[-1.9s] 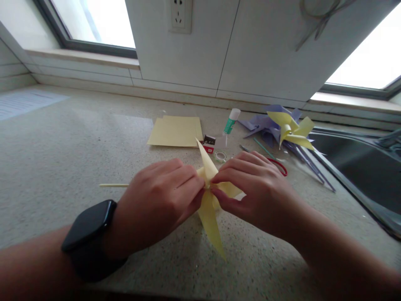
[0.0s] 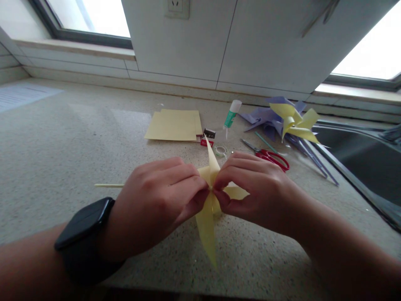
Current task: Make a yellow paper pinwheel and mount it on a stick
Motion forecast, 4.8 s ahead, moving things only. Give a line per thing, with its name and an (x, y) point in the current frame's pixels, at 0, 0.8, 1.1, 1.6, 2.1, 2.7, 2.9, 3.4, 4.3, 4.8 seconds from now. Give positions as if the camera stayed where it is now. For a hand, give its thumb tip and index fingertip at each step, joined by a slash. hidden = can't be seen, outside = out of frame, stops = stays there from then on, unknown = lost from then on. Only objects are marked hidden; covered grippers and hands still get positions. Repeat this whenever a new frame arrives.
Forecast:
yellow pinwheel paper: (211, 191) (211, 192) (210, 192) (207, 196) (207, 199) (209, 195) (211, 191) (226, 179) (204, 184) (210, 167)
yellow stick: (115, 186) (114, 185) (114, 184) (117, 183) (120, 186) (115, 184) (104, 186) hidden hidden (196, 224)
left hand: (208, 193)/(205, 191) (209, 193)/(204, 193) (207, 194)/(204, 194) (206, 195)/(200, 194) (204, 196)/(197, 199) (201, 193)/(195, 196) (201, 186)/(200, 190) (209, 173)/(214, 179) (208, 183)/(209, 177) (204, 170)/(207, 176)
right hand: (219, 189)/(218, 194) (219, 189)/(219, 195) (219, 189)/(217, 195) (214, 194)/(212, 194) (213, 195)/(213, 198) (226, 181)/(219, 179) (246, 152)/(236, 152) (242, 186)/(239, 140) (223, 182)/(220, 159) (227, 155)/(222, 143)

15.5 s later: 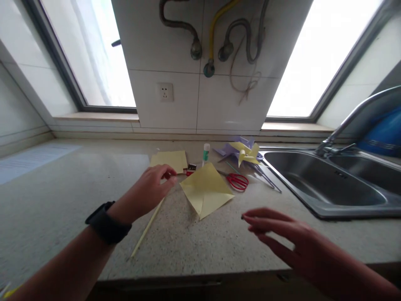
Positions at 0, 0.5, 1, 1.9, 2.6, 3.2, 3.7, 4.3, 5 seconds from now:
metal thumbtack: (242, 217) (230, 210) hidden hidden hidden (208, 189) (203, 191) stops
left hand: (176, 179)/(176, 178) (166, 198)/(165, 187) unknown
right hand: (262, 239)/(248, 225) (235, 216)/(229, 214) (233, 203)/(236, 203) (239, 207)/(240, 205) (224, 168)/(226, 167) (211, 192)/(213, 191) (206, 193)/(211, 194) (206, 192)/(209, 193) (210, 187)/(211, 185)

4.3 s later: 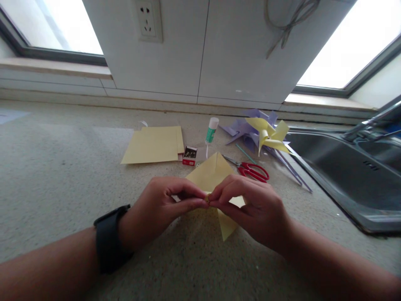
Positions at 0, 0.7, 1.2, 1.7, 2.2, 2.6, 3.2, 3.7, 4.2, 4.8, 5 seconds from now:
yellow pinwheel paper: (213, 189) (216, 191) (216, 194) (216, 193) (217, 197) (217, 199) stops
metal thumbtack: (207, 201) (209, 197) (206, 197) (202, 191) (204, 191) (207, 199) hidden hidden hidden hidden hidden
left hand: (206, 205)/(208, 202) (203, 201)/(205, 202) (201, 202)/(199, 203) (201, 196)/(199, 197) (202, 195)/(201, 197) (204, 203)/(203, 205) (207, 216)/(210, 213) (207, 214)/(211, 212) (207, 215)/(209, 214) (208, 216)/(209, 206) (207, 218)/(208, 216)
right hand: (214, 205)/(221, 208) (220, 195)/(223, 192) (262, 188)/(259, 179) (261, 199)/(253, 197) (255, 195)/(247, 195) (231, 199)/(229, 190) (222, 203)/(224, 200) (220, 207)/(219, 206) (221, 211)/(219, 210) (221, 219)/(219, 215) (221, 223)/(219, 219)

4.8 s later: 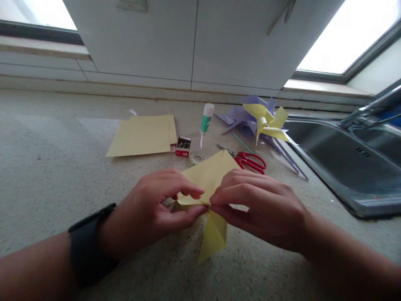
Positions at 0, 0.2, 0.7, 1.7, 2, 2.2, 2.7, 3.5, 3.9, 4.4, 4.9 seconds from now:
yellow pinwheel paper: (209, 192) (210, 192) (215, 196) (214, 174) (210, 184) (212, 181) (209, 181) (210, 177) (210, 175) (208, 173) (206, 169)
left hand: (202, 210)/(203, 199) (202, 212)/(202, 211) (203, 218)/(202, 220) (206, 203)/(211, 200) (201, 215)/(206, 212) (198, 210)/(206, 206) (197, 204)/(205, 205) (199, 205)/(207, 206) (202, 203)/(207, 200) (202, 203)/(209, 199) (200, 203)/(202, 210)
right hand: (216, 213)/(214, 210) (216, 218)/(214, 214) (229, 162)/(231, 163) (242, 186)/(238, 185) (232, 188)/(235, 192) (230, 185)/(233, 187) (219, 188)/(218, 175) (222, 193)/(221, 187) (222, 198)/(222, 193) (222, 204)/(222, 201) (213, 203)/(215, 188)

